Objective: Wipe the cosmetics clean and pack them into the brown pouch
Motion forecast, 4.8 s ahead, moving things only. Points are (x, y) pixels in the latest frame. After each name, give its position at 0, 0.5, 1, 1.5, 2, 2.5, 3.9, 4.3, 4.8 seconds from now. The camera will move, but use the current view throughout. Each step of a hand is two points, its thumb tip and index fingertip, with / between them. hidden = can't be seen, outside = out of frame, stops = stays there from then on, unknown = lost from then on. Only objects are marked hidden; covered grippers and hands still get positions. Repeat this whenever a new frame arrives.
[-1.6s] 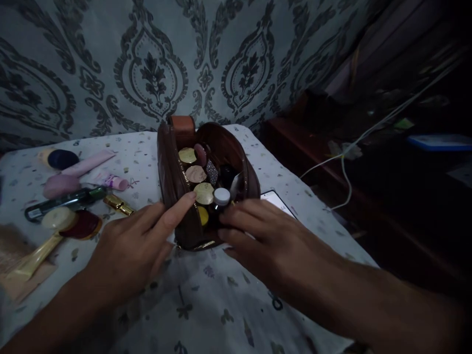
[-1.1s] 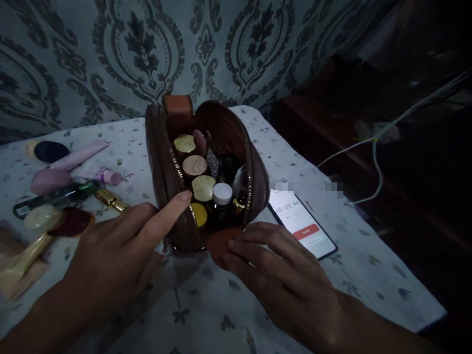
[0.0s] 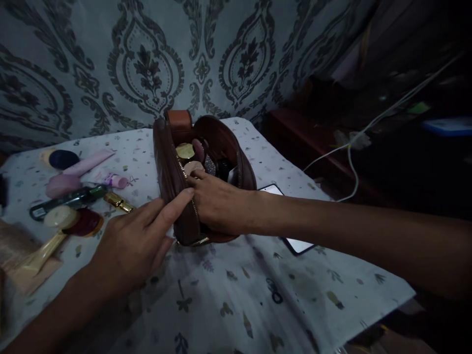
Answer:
small gold cosmetic bottle: (118, 202) (118, 202) (118, 202) (118, 202) (128, 219) (139, 239) (132, 253) (134, 248) (140, 261)
white wipe: hidden hidden hidden hidden hidden (98, 292) hidden (98, 285) (82, 301)
left hand: (160, 226)/(191, 191) (161, 225)/(192, 189) (161, 221)/(193, 188) (127, 250)/(144, 230) (125, 218)/(131, 214) (93, 254)/(117, 254) unknown
right hand: (194, 222)/(196, 215) (228, 243)/(213, 250) (231, 237)/(202, 240) (221, 277)/(185, 284) (142, 315)/(129, 319) (118, 282)/(120, 251) (108, 305)/(108, 283) (116, 296)/(114, 279) (129, 287)/(117, 276)

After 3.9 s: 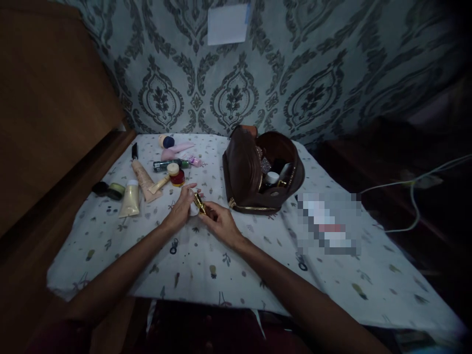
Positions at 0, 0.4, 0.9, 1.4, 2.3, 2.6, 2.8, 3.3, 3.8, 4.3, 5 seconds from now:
small gold cosmetic bottle: (201, 205) (203, 202) (204, 211) (200, 211) (199, 200) (200, 201) (204, 204) (209, 209) (206, 209) (204, 213) (205, 220)
white wipe: hidden (195, 204) (192, 205) (188, 211) (195, 214) (195, 215) (199, 211) (203, 219) (193, 216) (200, 213) (200, 218)
right hand: (199, 215)/(196, 207) (203, 212)/(201, 206) (205, 216)/(200, 207) (209, 214)/(199, 206) (201, 212)/(198, 212) (205, 210)/(201, 208) (210, 206)/(203, 199) (212, 204)/(207, 199) (210, 206)/(208, 199) (209, 209)/(207, 200) (207, 211)/(206, 201)

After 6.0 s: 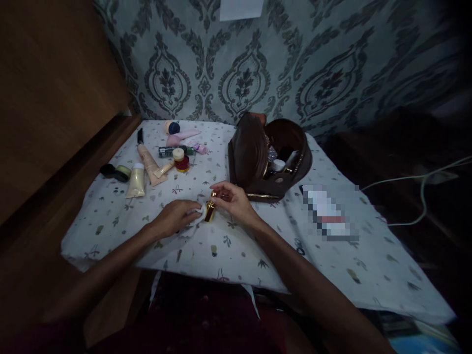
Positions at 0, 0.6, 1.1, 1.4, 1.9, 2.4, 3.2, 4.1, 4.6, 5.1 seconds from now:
small gold cosmetic bottle: (211, 206) (212, 207) (211, 195) (220, 192) (310, 150) (294, 164) (274, 176) stops
white wipe: (198, 215) (197, 219) (197, 207) (202, 204) (266, 200) (265, 209) (264, 209) (255, 206) (250, 204) (208, 187)
left hand: (202, 212)/(203, 215) (202, 212)/(204, 213) (208, 194)/(209, 195) (214, 186)/(211, 182) (282, 200)/(272, 172) (267, 211)/(273, 188) (268, 211)/(273, 188) (241, 202)/(258, 183) (244, 203)/(260, 182) (209, 192)/(210, 182)
right hand: (208, 199)/(210, 192) (214, 203)/(215, 195) (215, 197)/(220, 191) (224, 193)/(225, 189) (334, 140)/(338, 136) (304, 152)/(299, 146) (282, 170)/(275, 172) (290, 173)/(278, 178) (311, 182)/(299, 176) (253, 200)/(244, 199)

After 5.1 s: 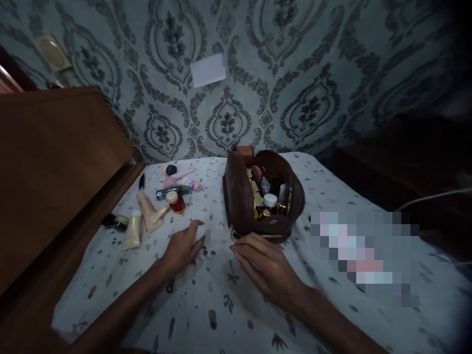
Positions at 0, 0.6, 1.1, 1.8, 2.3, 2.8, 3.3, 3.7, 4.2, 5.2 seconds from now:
dark green spray bottle: (173, 192) (173, 192) (173, 192) (171, 193) (167, 186) (174, 228) (186, 240) (195, 241) (192, 242) (201, 247)
white wipe: (200, 232) (182, 225) hidden hidden hidden hidden (205, 240) (187, 241) (174, 243) (195, 252)
left hand: (201, 238)/(202, 226) (181, 234)/(184, 229) (151, 217)/(153, 215) (165, 225)/(166, 217) (166, 227)/(168, 218) (150, 214)/(148, 206) (208, 244)/(207, 234) (190, 233)/(186, 239) (176, 240)/(179, 239) (198, 241)/(199, 231)
right hand: (239, 253)/(229, 253) (186, 215)/(183, 209) (164, 205)/(159, 201) (183, 192)/(178, 190) (174, 180)/(175, 179) (190, 221)/(194, 216) (203, 245)/(207, 234) (201, 248)/(205, 239) (204, 243)/(209, 237) (198, 253)/(201, 242)

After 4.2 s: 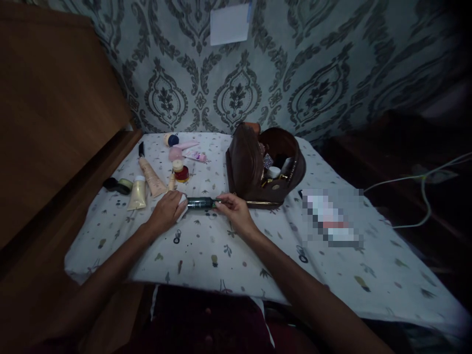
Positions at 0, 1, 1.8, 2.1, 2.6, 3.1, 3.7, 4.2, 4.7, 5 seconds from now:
dark green spray bottle: (201, 204) (210, 207) (197, 213) (206, 212) (196, 216) (199, 220) (202, 223) (220, 202) (344, 159) (391, 117)
white wipe: (183, 205) (204, 212) (180, 216) (201, 218) (184, 219) (190, 229) (181, 237) (190, 213) (248, 176) (264, 163)
left hand: (186, 201)/(187, 202) (208, 202)/(208, 195) (181, 208)/(186, 201) (203, 208)/(204, 199) (192, 224)/(191, 214) (197, 231)/(194, 213) (201, 240)/(208, 222) (201, 189)/(206, 195) (278, 149)/(273, 156) (265, 164)/(272, 158)
right hand: (214, 203)/(217, 200) (210, 211)/(209, 204) (210, 211)/(208, 203) (208, 217)/(210, 205) (209, 217)/(208, 207) (207, 213)/(211, 215) (210, 219)/(210, 214) (244, 200)/(243, 194) (394, 160)/(406, 146) (420, 116)/(426, 102)

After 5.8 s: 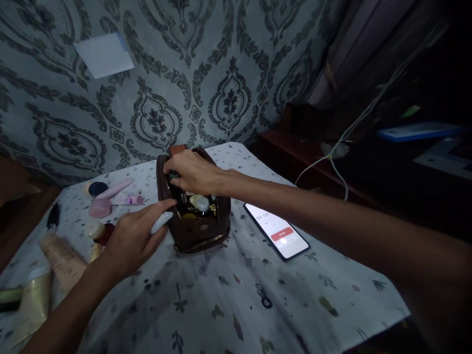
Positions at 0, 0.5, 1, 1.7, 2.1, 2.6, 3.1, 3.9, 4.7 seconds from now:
white wipe: (162, 221) (161, 221) (159, 221) (159, 220) (160, 221) (159, 223) (160, 222) (132, 257) (128, 266)
left hand: (164, 222)/(176, 203) (165, 221)/(175, 202) (165, 219)/(174, 203) (163, 221)/(175, 203) (164, 222)/(176, 202) (162, 224)/(177, 203) (164, 224)/(177, 203) (136, 261)/(142, 240) (134, 267)/(140, 254)
right hand: (177, 179)/(168, 178) (180, 188)/(170, 187) (177, 183)/(172, 182) (180, 182)/(174, 180) (181, 184)/(174, 180) (179, 184)/(173, 180) (180, 182)/(177, 180) (181, 186)/(174, 178) (178, 185)/(175, 180)

